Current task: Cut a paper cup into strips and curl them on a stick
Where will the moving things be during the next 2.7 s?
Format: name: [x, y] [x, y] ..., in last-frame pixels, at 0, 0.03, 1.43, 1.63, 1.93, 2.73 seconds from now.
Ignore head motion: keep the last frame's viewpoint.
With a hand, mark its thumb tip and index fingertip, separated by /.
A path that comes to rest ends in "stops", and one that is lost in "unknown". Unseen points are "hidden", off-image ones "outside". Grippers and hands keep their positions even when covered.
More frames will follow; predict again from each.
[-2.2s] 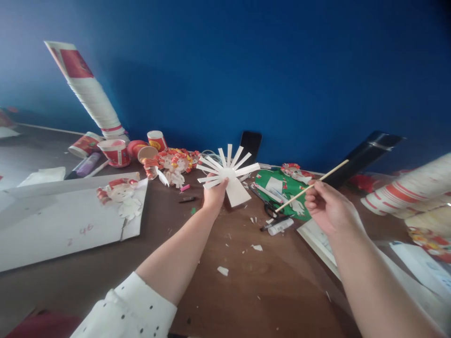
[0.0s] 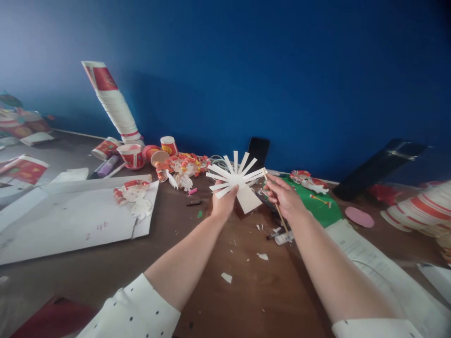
white paper cup cut into strips: [237, 180] [237, 181] [238, 211] [238, 211] [238, 210] [227, 199]
thin wooden stick: [276, 202] [277, 202] [288, 216] [280, 202] [306, 218] [306, 218]
left hand: [238, 185]/[231, 180] [239, 185]/[231, 181] [234, 232]/[240, 231] [255, 265]/[259, 274] [256, 262]/[257, 276] [227, 196]/[225, 197]
right hand: [265, 182]/[265, 174] [266, 182]/[265, 175] [270, 199]/[266, 195] [277, 201]/[273, 191] [251, 226]/[256, 218] [262, 220]/[259, 222]

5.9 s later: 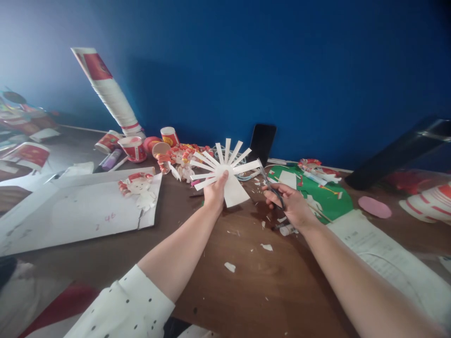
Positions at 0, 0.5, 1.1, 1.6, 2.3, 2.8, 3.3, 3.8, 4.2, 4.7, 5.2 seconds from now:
left hand: [227, 171]/[222, 169] [228, 172]/[223, 169] [229, 172]/[226, 169] [227, 170]/[223, 170] [229, 171]/[224, 170] [231, 171]/[225, 171] [229, 171]/[225, 172] [234, 176]/[231, 176] [234, 176]/[229, 172] [234, 177]/[229, 169] [235, 179]/[230, 166]
right hand: [264, 192]/[263, 188] [264, 194]/[263, 189] [264, 191]/[264, 190] [268, 189]/[269, 189] [263, 193]/[264, 192] [264, 191]/[265, 191] [268, 189]/[269, 189] [269, 191]/[269, 191] stops

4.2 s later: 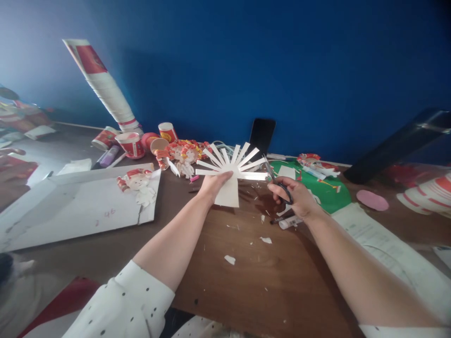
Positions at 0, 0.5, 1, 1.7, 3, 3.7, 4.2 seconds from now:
left hand: [234, 171]/[228, 167] [233, 171]/[228, 164] [234, 174]/[229, 161] [234, 173]/[228, 160] [236, 180]/[233, 173] stops

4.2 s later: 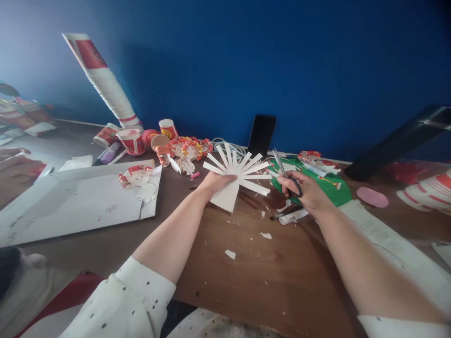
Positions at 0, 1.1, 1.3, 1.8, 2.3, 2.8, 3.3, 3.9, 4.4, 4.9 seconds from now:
white paper cup cut into strips: [237, 175] [236, 181] [236, 181] [236, 181] [236, 181] [236, 182] [238, 186] stops
black-handled scissors: [285, 175] [282, 182] [281, 182] [281, 182] [281, 180] [284, 185] stops
left hand: [237, 177]/[233, 170] [237, 183]/[235, 178] [236, 183]/[235, 177] [236, 184]/[235, 177] [236, 184]/[235, 177] [237, 185]/[236, 179] [238, 188]/[238, 179] stops
right hand: [277, 180]/[279, 181] [276, 187]/[276, 188] [275, 189]/[276, 189] [275, 188]/[276, 188] [275, 186]/[277, 188] [279, 190]/[279, 192] [278, 189]/[279, 190] stops

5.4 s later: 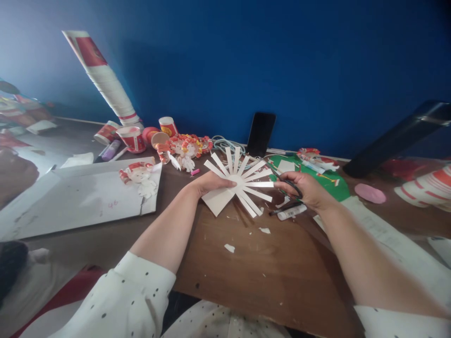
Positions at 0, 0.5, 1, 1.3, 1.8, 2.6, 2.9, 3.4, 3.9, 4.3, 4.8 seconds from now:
white paper cup cut into strips: [237, 182] [237, 182] [236, 183] [237, 182] [236, 178] [236, 192] stops
left hand: [237, 185]/[235, 175] [238, 184]/[236, 177] [236, 184]/[235, 177] [236, 181]/[236, 174] [234, 175]/[232, 169] [234, 185]/[234, 173] stops

